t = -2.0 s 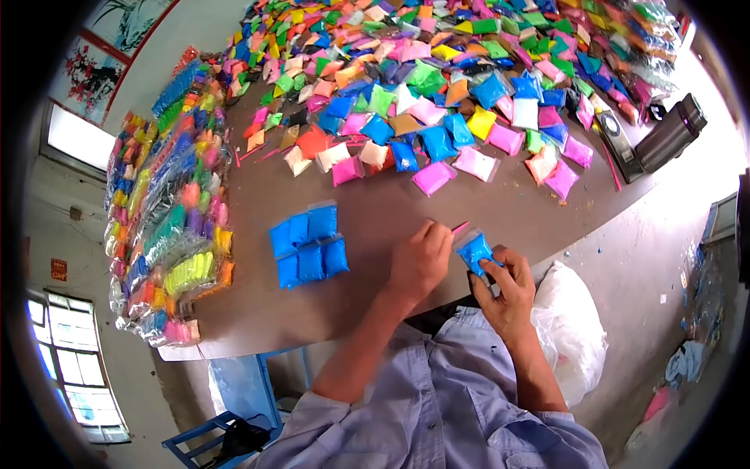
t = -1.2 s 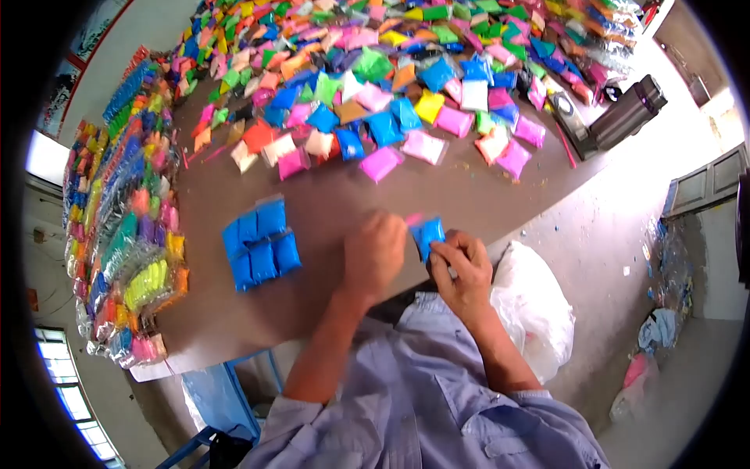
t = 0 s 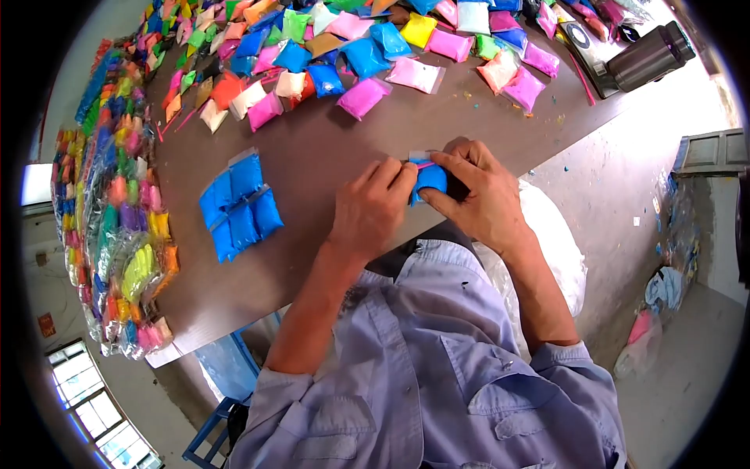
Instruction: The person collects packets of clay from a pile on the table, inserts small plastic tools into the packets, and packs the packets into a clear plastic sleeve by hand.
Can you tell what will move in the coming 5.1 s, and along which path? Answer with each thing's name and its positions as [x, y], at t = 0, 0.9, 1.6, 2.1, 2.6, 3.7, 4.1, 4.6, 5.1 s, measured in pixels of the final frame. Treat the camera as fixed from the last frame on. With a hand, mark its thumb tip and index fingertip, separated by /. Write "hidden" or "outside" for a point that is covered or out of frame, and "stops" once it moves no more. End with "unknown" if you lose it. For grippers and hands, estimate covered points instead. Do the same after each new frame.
left hand: [403, 181]/[413, 167] [399, 181]/[410, 176] [404, 182]/[416, 172] [400, 176]/[412, 167] [398, 175]/[409, 165] [393, 173]/[405, 164] [393, 175]/[403, 168] [399, 186]/[408, 180] [395, 187]/[405, 184]

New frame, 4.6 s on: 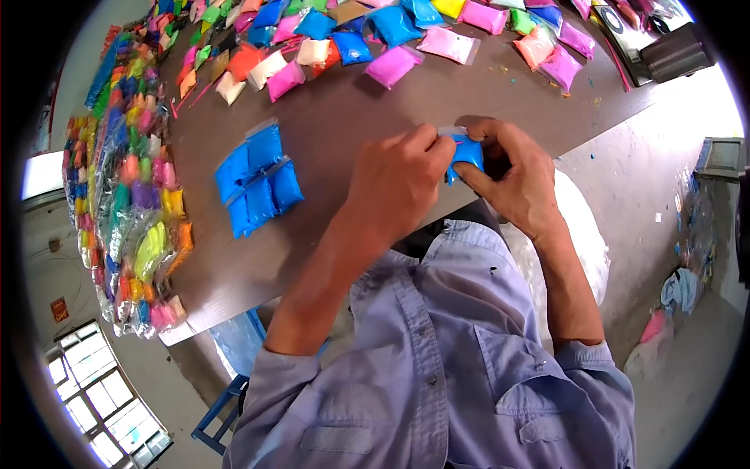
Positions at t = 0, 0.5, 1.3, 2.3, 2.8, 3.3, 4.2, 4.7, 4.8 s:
small pink plastic tool: [455, 142] [460, 146] hidden [467, 148] [456, 133] [448, 119] [457, 117] [462, 117] [448, 105]
left hand: [432, 159]/[442, 154] [428, 161]/[439, 157] [439, 176]/[439, 170] [435, 163]/[450, 152] [429, 143]/[440, 137] [422, 135]/[432, 127] [451, 141]/[460, 138] [438, 122]/[445, 119] [432, 112]/[435, 108]
right hand: [466, 168]/[475, 134] [465, 170]/[475, 136] [462, 163]/[466, 128] [463, 166]/[474, 129] [466, 164]/[471, 143] [466, 167]/[475, 137] [467, 168]/[487, 119] [468, 166]/[482, 129] [471, 166]/[479, 138]

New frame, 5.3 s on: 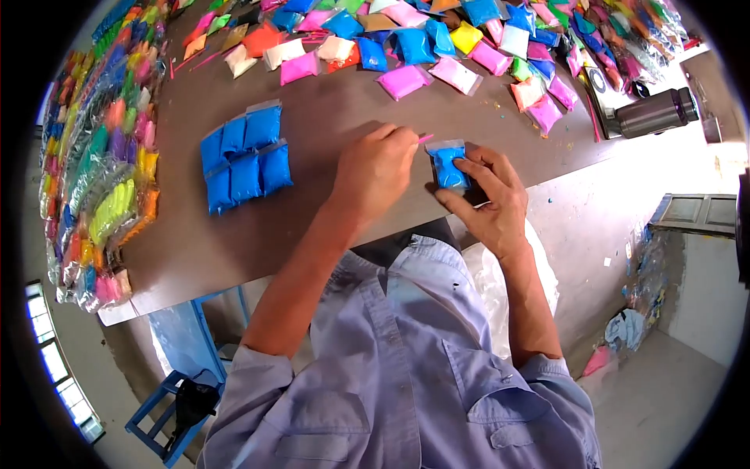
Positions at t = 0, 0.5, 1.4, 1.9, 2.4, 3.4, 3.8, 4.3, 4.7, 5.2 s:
blue clay packet: [449, 165] [480, 160] [474, 177] [476, 183] stops
small pink plastic tool: [425, 138] [417, 151] [462, 161] [467, 177] [476, 181] [479, 182] [480, 182] [481, 195] [483, 185] [482, 184]
left hand: [411, 146]/[412, 141] [403, 159]/[400, 154] [447, 162]/[444, 160] [453, 181]/[449, 182] [460, 181]/[456, 183] [466, 203]/[463, 204] [465, 182]/[458, 183] [465, 191]/[461, 191] stops
right hand: [446, 189]/[459, 164] [505, 169]/[496, 163] [476, 198]/[479, 154] [474, 204]/[478, 162] [472, 209]/[478, 160] [468, 213]/[481, 160] [479, 208]/[482, 157] [482, 204]/[478, 164] stops

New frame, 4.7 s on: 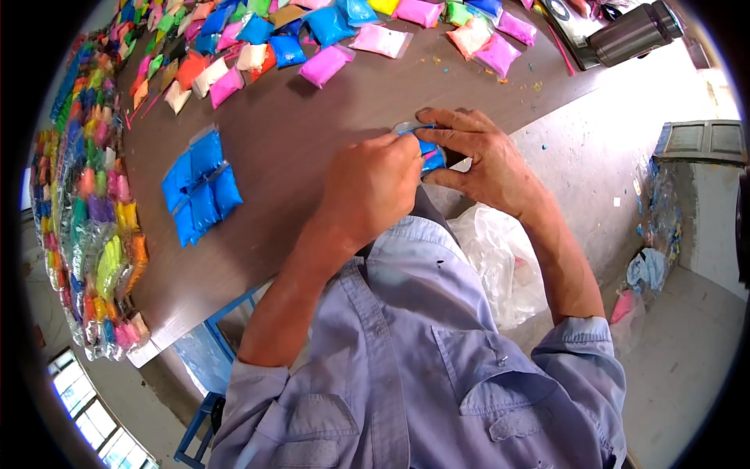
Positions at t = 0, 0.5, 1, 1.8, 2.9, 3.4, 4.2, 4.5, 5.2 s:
blue clay packet: [428, 151] [426, 152] [416, 155] [419, 163] [420, 167] stops
small pink plastic tool: [429, 155] [428, 154] [401, 182] [409, 160] [408, 146] [409, 144] [407, 152] [410, 163] [401, 153]
left hand: [411, 157]/[404, 160] [412, 163]/[406, 164] [384, 189]/[379, 193] [395, 172]/[395, 171] [397, 160]/[394, 161] [395, 153]/[391, 157] [393, 164]/[389, 171] [394, 176]/[388, 181] [387, 169]/[383, 175]
right hand: [435, 178]/[420, 133] [434, 178]/[421, 136] [440, 193]/[431, 139] [413, 188]/[432, 142] [413, 176]/[429, 164] stops

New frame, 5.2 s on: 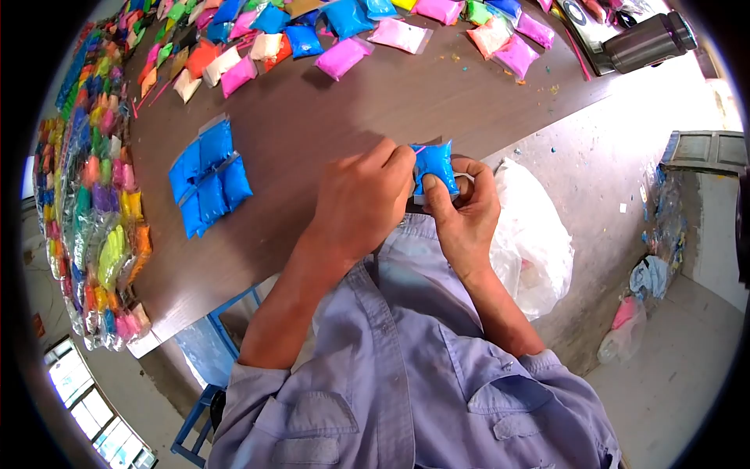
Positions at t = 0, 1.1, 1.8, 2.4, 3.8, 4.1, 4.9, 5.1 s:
blue clay packet: [435, 168] [435, 168] [434, 168] [435, 166] [443, 182] [442, 186] [527, 178] [541, 177]
small pink plastic tool: [420, 150] [423, 151] [422, 149] [425, 158] [424, 167] [410, 157] [456, 159] [476, 192]
left hand: [405, 166]/[400, 172] [410, 167]/[402, 173] [409, 166]/[402, 172] [411, 175]/[402, 179] [402, 173]/[399, 176] [399, 164]/[395, 168] [437, 164]/[432, 161] [467, 201]/[466, 196]
right hand: [431, 178]/[447, 167] [430, 178]/[447, 167] [428, 180]/[446, 168] [430, 176]/[447, 166] [448, 191]/[447, 185] [443, 199]/[449, 188] [528, 188]/[526, 177] [546, 188]/[539, 165]

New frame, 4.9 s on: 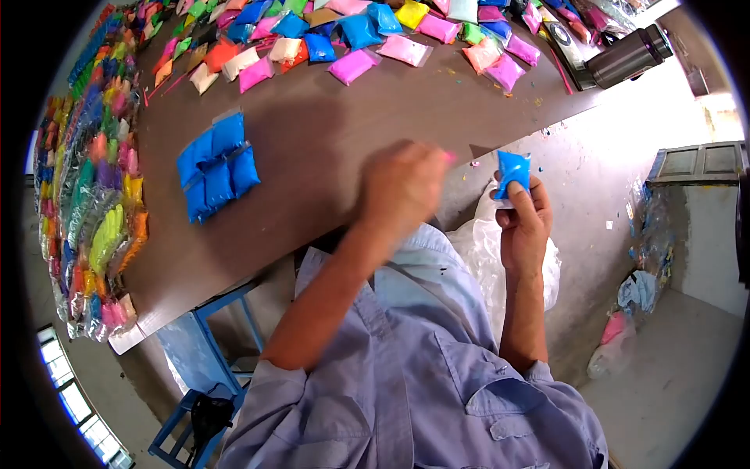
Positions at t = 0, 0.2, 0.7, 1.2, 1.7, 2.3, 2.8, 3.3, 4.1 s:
blue clay packet: [513, 175] [526, 172] [429, 181] [391, 170] [346, 151] [277, 163] [236, 169] [237, 170] [238, 181]
small pink plastic tool: [450, 157] [468, 186] [158, 219] [164, 229] stops
left hand: [433, 161]/[429, 159] [460, 194]/[458, 190] [157, 229]/[156, 227] [167, 237]/[165, 234] stops
right hand: [515, 183]/[512, 175] [531, 181]/[523, 163] [440, 174]/[429, 166] [385, 173]/[383, 149] [345, 154]/[339, 132] [295, 166]/[274, 158] [257, 173]/[237, 172] [257, 185]/[236, 168] [248, 191]/[238, 160]

